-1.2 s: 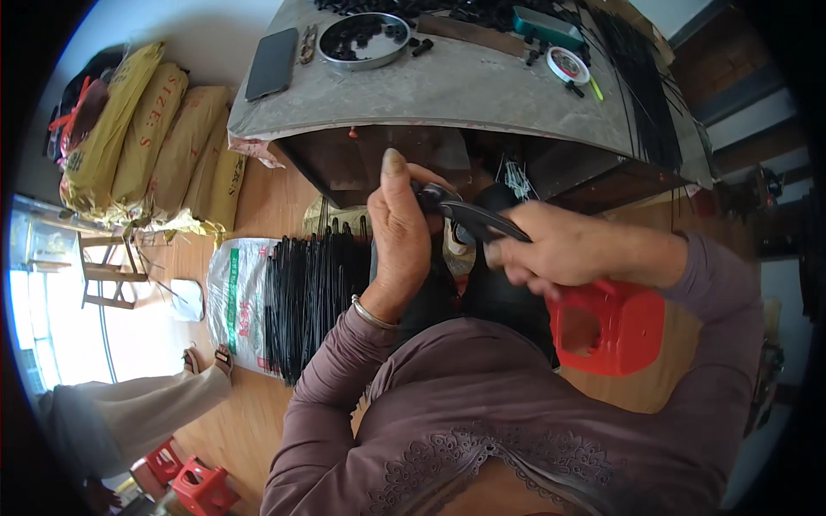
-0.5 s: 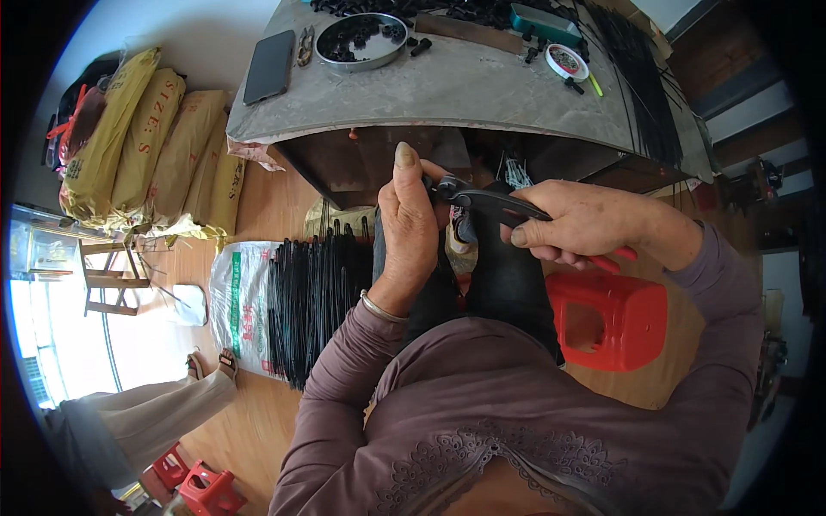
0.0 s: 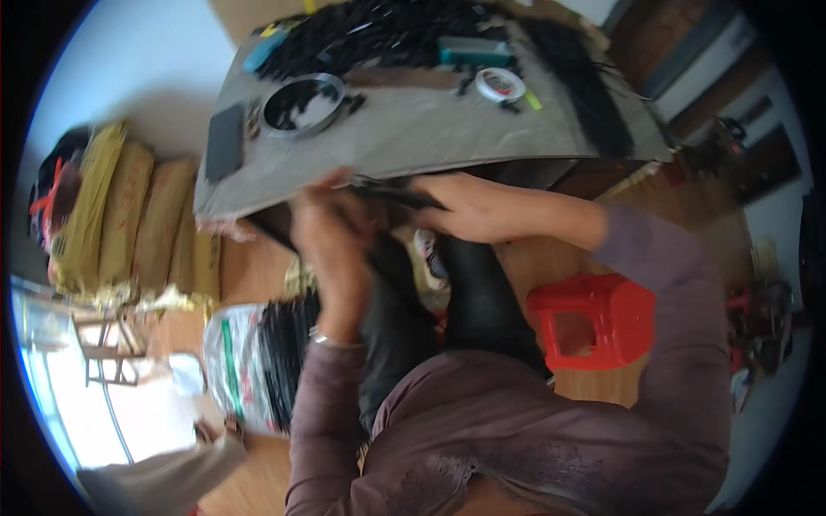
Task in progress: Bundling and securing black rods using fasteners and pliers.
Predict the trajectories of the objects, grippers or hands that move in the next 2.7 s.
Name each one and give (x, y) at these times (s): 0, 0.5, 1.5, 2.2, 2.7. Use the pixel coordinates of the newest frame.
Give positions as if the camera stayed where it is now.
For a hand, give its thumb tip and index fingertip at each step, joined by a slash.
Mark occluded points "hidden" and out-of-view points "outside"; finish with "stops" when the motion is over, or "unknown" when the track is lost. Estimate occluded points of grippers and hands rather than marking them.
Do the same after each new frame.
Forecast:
red-handled pliers: (419, 200) (430, 122) (443, 128) stops
fastened bundle of black rods: (351, 214) (248, 352) (304, 311) hidden hidden
bunch of loose black rods: hidden hidden (581, 79) (619, 45) outside
left hand: (309, 188)/(348, 184) (177, 284)/(170, 279) (303, 271)/(287, 264) (304, 276)/(294, 271) (324, 280)/(320, 273)
right hand: (416, 220)/(418, 207) (419, 130)/(435, 108) (567, 72)/(572, 75) (608, 32)/(610, 41) outside

